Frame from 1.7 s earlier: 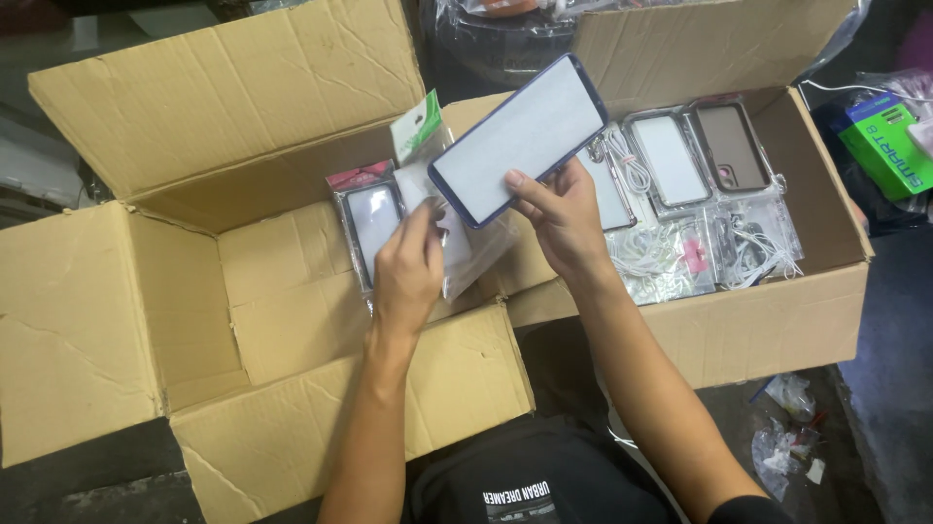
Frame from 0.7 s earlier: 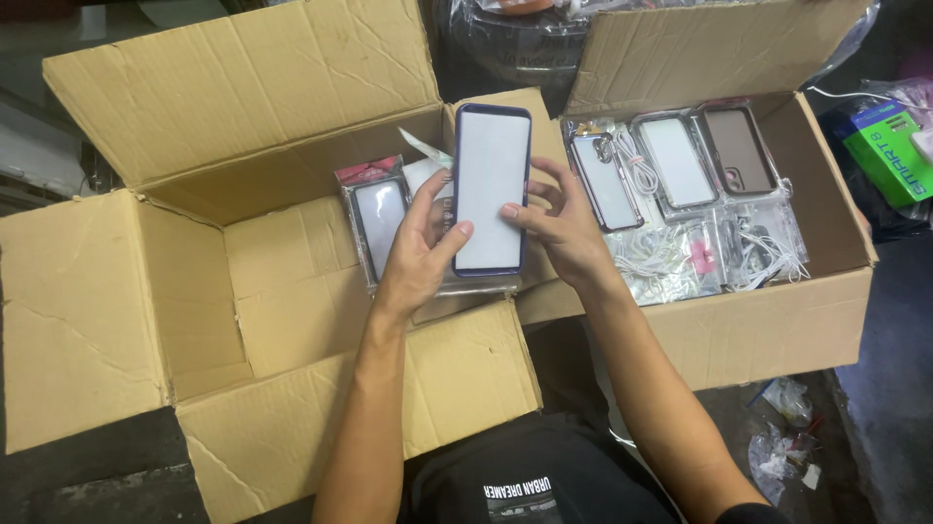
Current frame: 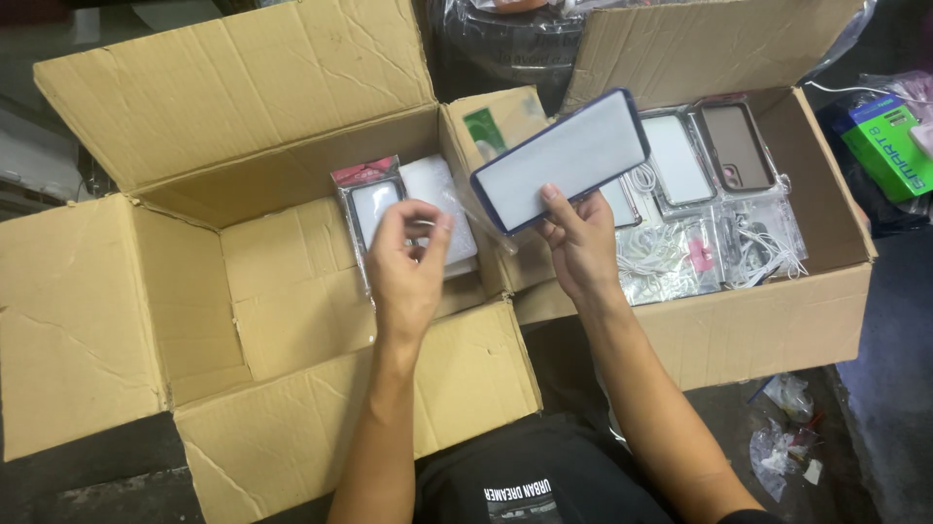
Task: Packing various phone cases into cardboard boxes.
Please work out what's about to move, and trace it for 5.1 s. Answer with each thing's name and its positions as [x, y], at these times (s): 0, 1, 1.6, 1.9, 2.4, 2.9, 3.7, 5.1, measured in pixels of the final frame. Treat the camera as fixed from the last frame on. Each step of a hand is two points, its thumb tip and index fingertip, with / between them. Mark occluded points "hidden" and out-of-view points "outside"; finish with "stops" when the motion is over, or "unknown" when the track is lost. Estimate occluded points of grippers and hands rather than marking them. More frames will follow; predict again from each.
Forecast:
navy blue phone case with white insert: [560, 160] [553, 170] [535, 178] [571, 171] [579, 178] [577, 178] [580, 186] [566, 199]
clear plastic bag with green header: [503, 153] [504, 155] [489, 157] [526, 153] [506, 178] [540, 157] stops
left hand: [447, 217]/[435, 209] [494, 244]/[486, 224] [487, 234]/[489, 225] [454, 229]/[460, 226] [438, 233]/[441, 231] [440, 231]/[438, 222] [439, 234]/[450, 211] [434, 238]/[441, 216]
right hand: [552, 188]/[550, 174] [551, 193]/[538, 176] [543, 195]/[523, 189] [566, 190]/[556, 181] [575, 196]/[586, 172] [562, 204]/[580, 172] [566, 213]/[584, 179] [548, 225]/[564, 197]

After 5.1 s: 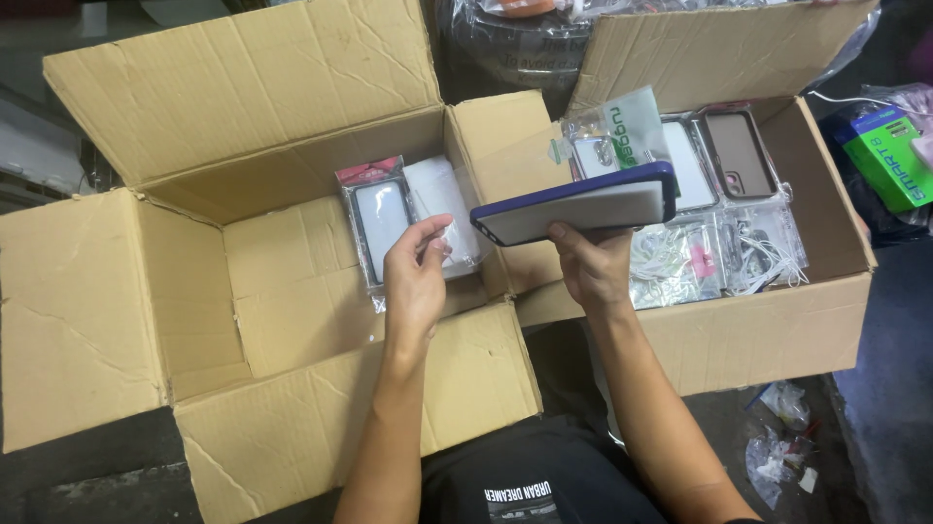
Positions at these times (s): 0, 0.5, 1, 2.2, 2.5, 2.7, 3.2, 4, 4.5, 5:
navy blue phone case with white insert: [574, 204] [542, 190] [453, 190] [437, 206] [456, 192] stops
clear plastic bag with green header: [547, 163] [501, 147] [282, 189] [357, 238] [370, 256] [401, 243] [476, 243] [549, 219] [554, 215] [557, 223]
left hand: [441, 240]/[448, 219] [425, 225]/[399, 207] [280, 252]/[189, 226] [359, 253]/[350, 221] [400, 245]/[376, 200] [428, 239]/[401, 196] [475, 202]/[456, 165] [528, 210]/[528, 198] [524, 209]/[525, 207] [460, 220]/[461, 218]
right hand: [556, 230]/[572, 201] [538, 219]/[550, 185] [466, 204]/[472, 137] [444, 227]/[436, 193] [447, 281]/[412, 189] [466, 264]/[458, 249] [519, 223]/[507, 194] [566, 203]/[561, 191] [592, 244]/[589, 207] [584, 212]/[588, 196]

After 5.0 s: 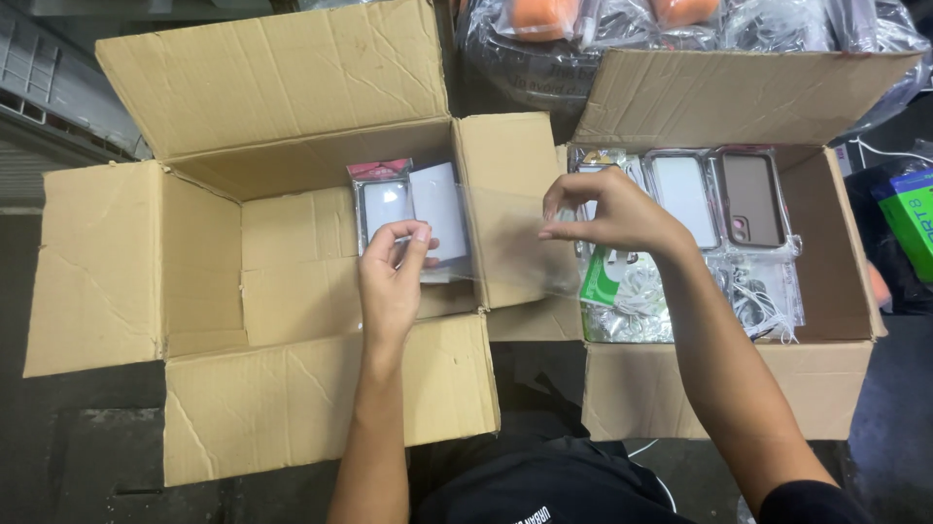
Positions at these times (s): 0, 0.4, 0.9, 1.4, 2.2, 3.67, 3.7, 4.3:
clear plastic bag with green header: [518, 245] [511, 250] [493, 244] [500, 250] [505, 239] [495, 250] [495, 250] [512, 236]
left hand: [421, 231]/[426, 228] [444, 249]/[439, 247] [445, 243]/[443, 241] [477, 294]/[467, 270] [440, 248]/[426, 224] [444, 225]/[439, 218] [444, 225]/[439, 220] [459, 267]/[443, 215]
right hand: [544, 238]/[553, 222] [529, 231]/[524, 194] [498, 282]/[472, 200] [516, 280]/[484, 206] [530, 275]/[494, 196] [530, 285]/[501, 191] [532, 284]/[502, 190] [525, 269]/[509, 177]

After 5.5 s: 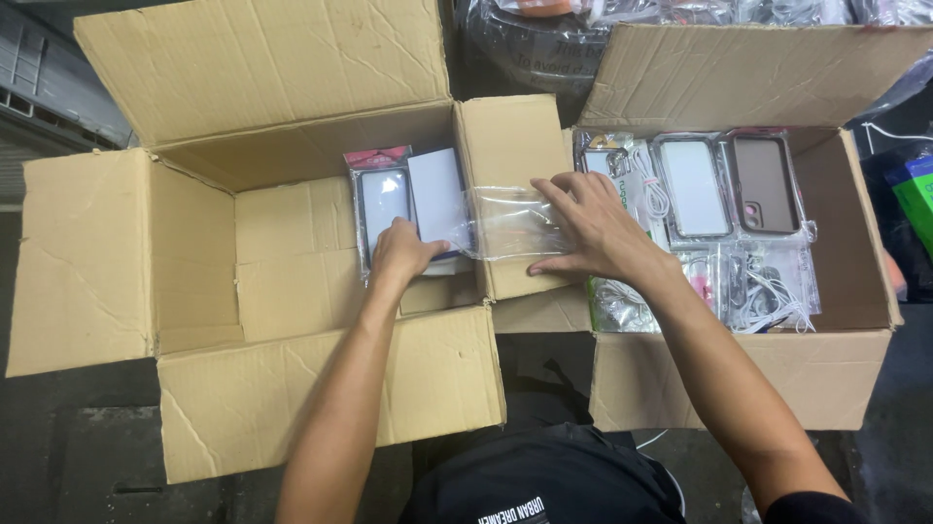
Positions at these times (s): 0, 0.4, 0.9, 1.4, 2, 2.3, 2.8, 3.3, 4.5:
navy blue phone case with white insert: [439, 201] [436, 197] [381, 198] [402, 237] [398, 237] [417, 243] [392, 228] [372, 215] [393, 199]
clear plastic bag with green header: [525, 223] [526, 216] [532, 213] [537, 219] [532, 223] [515, 236] [456, 228] [420, 222] [426, 207]
left hand: [447, 246]/[411, 234] [430, 236]/[408, 218] [329, 220]/[319, 197] [349, 239]/[333, 208] [346, 221]/[335, 192] [362, 225]/[350, 195] [354, 207]/[332, 188] [341, 197]/[321, 163] [393, 232]/[367, 196]
right hand: [534, 275]/[537, 180] [534, 271]/[541, 173] [539, 269]/[546, 172] [533, 272]/[546, 166] [525, 273]/[533, 178] [518, 275]/[519, 183] [457, 274]/[451, 187] [422, 266]/[420, 177] [418, 242]/[429, 155]

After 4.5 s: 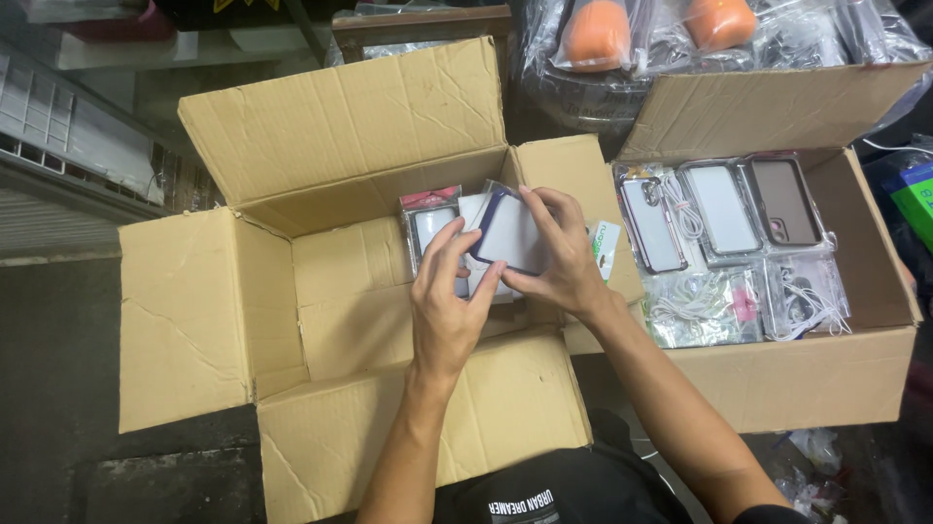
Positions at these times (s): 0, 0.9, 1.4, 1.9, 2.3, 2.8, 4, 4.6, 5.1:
navy blue phone case with white insert: [513, 233] [542, 256] [531, 244] [519, 283] [518, 294] [525, 294] [529, 279] [522, 278] [487, 277]
clear plastic bag with green header: [525, 237] [548, 263] [533, 256] [522, 301] [520, 312] [526, 310] [528, 295] [523, 291] [487, 290]
left hand: [499, 262]/[476, 230] [496, 239]/[497, 225] [494, 206]/[447, 167] [496, 209]/[509, 205] [494, 227]/[505, 219] [489, 237]/[502, 231] [499, 237]/[492, 203] [520, 236]/[513, 220] [465, 239]/[478, 221]
right hand: [504, 270]/[524, 189] [523, 237]/[538, 181] [543, 195]/[552, 190] [544, 207]/[533, 197] [545, 228]/[533, 218] [552, 233]/[540, 224] [557, 240]/[550, 222] [545, 240]/[542, 224] [503, 243]/[498, 207]

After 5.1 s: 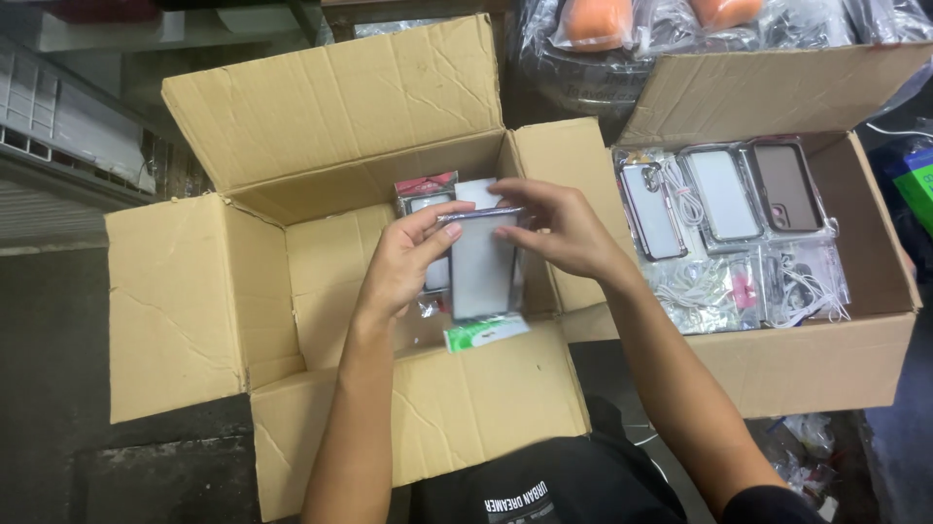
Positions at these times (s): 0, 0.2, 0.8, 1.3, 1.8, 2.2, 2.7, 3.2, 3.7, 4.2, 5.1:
navy blue phone case with white insert: [483, 266] [454, 266] [452, 169] [419, 179] [424, 243] [430, 242] [433, 244] [434, 240] [438, 231] stops
clear plastic bag with green header: [483, 279] [448, 277] [439, 156] [405, 162] [424, 233] [428, 234] [430, 235] [431, 232] [438, 222] stops
clear phone case with dark metallic rim: [652, 210] [652, 210] [652, 210] [652, 210] [652, 210] [652, 210] [652, 210] [652, 210] [652, 210] [661, 187] [662, 177]
left hand: [459, 228]/[473, 210] [455, 225]/[460, 198] [433, 244]/[411, 230] [445, 241]/[424, 206] [411, 291]/[416, 265] [429, 278]/[420, 266] [428, 252]/[419, 263] [426, 247]/[402, 251] [485, 217]/[482, 206] [596, 245]/[597, 233] [616, 250]/[596, 231]
right hand: [498, 232]/[493, 195] [481, 245]/[468, 213] [495, 215]/[495, 196] [457, 236]/[456, 225] [471, 280]/[470, 244] [484, 284]/[466, 238] [483, 288]/[466, 238] [476, 288]/[470, 239] [564, 204]/[562, 196] [654, 221]/[666, 218] [669, 249]/[678, 244]

